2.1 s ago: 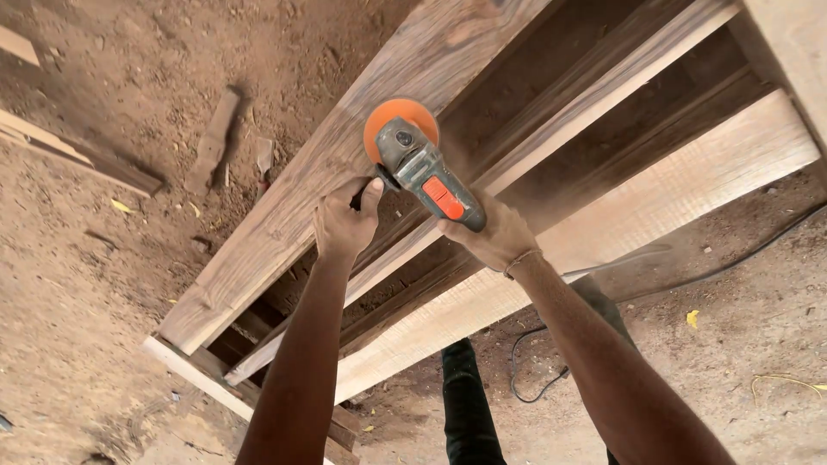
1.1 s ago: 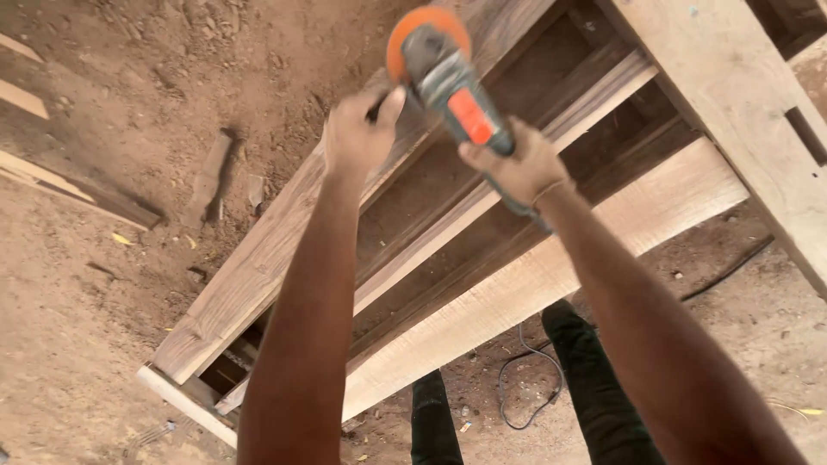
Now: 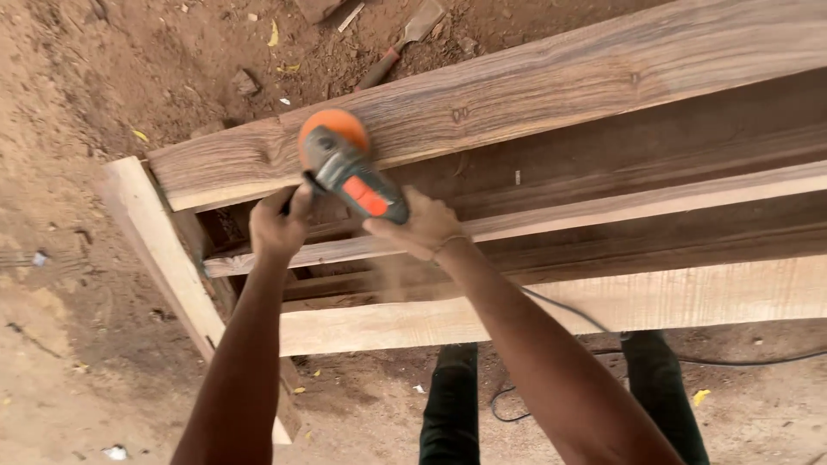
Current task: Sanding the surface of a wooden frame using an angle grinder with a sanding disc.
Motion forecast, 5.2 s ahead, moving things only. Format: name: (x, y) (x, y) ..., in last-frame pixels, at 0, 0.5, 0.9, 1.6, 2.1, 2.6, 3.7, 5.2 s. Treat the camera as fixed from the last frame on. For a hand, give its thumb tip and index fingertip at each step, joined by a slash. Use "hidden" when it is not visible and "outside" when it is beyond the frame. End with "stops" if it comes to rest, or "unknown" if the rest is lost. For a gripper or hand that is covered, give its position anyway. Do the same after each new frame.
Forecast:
angle grinder with orange sanding disc: (346, 174) (682, 70) outside (505, 166) (361, 194) (661, 144) (538, 153) (317, 161)
left hand: (310, 187)/(306, 193) (617, 89)/(594, 92) outside (464, 165)/(449, 172) (337, 207)/(334, 201) (609, 155)/(594, 163) (495, 144)/(479, 153) (285, 188)/(303, 192)
right hand: (370, 224)/(396, 208) (703, 143)/(719, 117) outside (505, 222)/(522, 214) (389, 245)/(420, 217) (673, 208)/(700, 176) (531, 207)/(548, 193) (343, 208)/(370, 179)

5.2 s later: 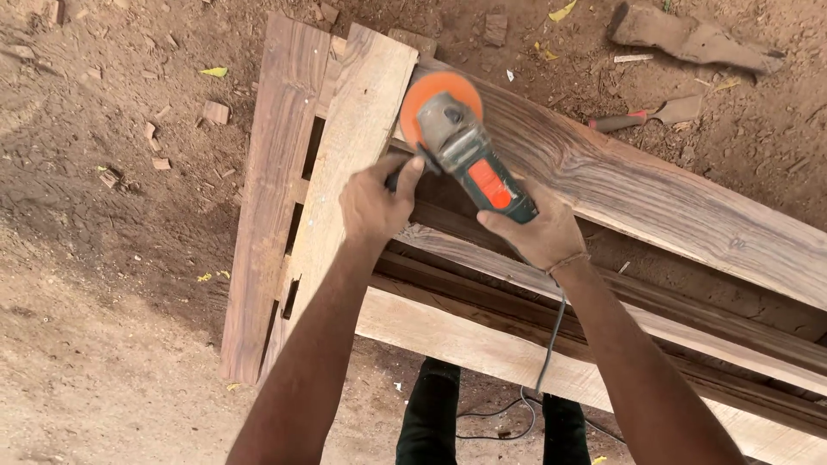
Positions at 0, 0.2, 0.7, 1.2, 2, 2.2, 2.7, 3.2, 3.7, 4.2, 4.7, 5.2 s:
angle grinder with orange sanding disc: (468, 152) (452, 181) (472, 131) (557, 137) (539, 137) (591, 165) (705, 237) (536, 172) (508, 171) (543, 205) (610, 246) (561, 195)
left hand: (421, 164)/(410, 172) (408, 187)/(398, 190) (428, 142)/(417, 148) (510, 140)/(491, 149) (494, 141)/(475, 149) (546, 169)/(525, 174) (668, 216)/(634, 223) (496, 177)/(475, 181) (465, 183)/(445, 180) (502, 209)/(482, 216) (572, 237)/(550, 240) (522, 197)/(501, 201)
right hand: (481, 219)/(504, 197) (476, 239)/(495, 219) (496, 197)/(517, 170) (561, 209)/(582, 190) (551, 208)/(569, 187) (595, 234)/(613, 222) (682, 287)/(685, 277) (550, 238)/(567, 218) (522, 236)/(541, 204) (552, 266)/(571, 234) (603, 296)/(616, 279) (571, 258)/(584, 234)

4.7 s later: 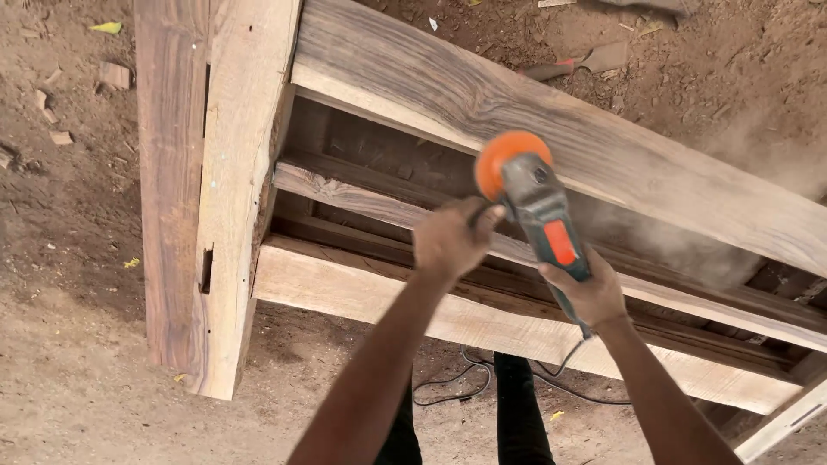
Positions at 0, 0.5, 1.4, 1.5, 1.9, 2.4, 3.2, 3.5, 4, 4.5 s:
angle grinder with orange sanding disc: (544, 212) (482, 162) (607, 186) (635, 192) (675, 226) (417, 199) (618, 240) (671, 278) (680, 374) (653, 413)
left hand: (500, 206)/(482, 211) (438, 167)/(423, 173) (569, 181)/(545, 176) (602, 189)/(577, 185) (661, 203)/(622, 206) (377, 183)/(362, 172) (594, 230)/(573, 228) (667, 267)/(640, 263) (679, 351)/(656, 346) (593, 350)/(581, 332)
right hand: (540, 266)/(556, 245) (495, 230)/(513, 201) (607, 247)/(624, 219) (633, 253)/(651, 224) (642, 269)/(634, 263) (407, 252)/(419, 231) (609, 286)/(618, 271) (670, 306)/(645, 295) (698, 413)/(637, 385) (663, 455)/(616, 424)

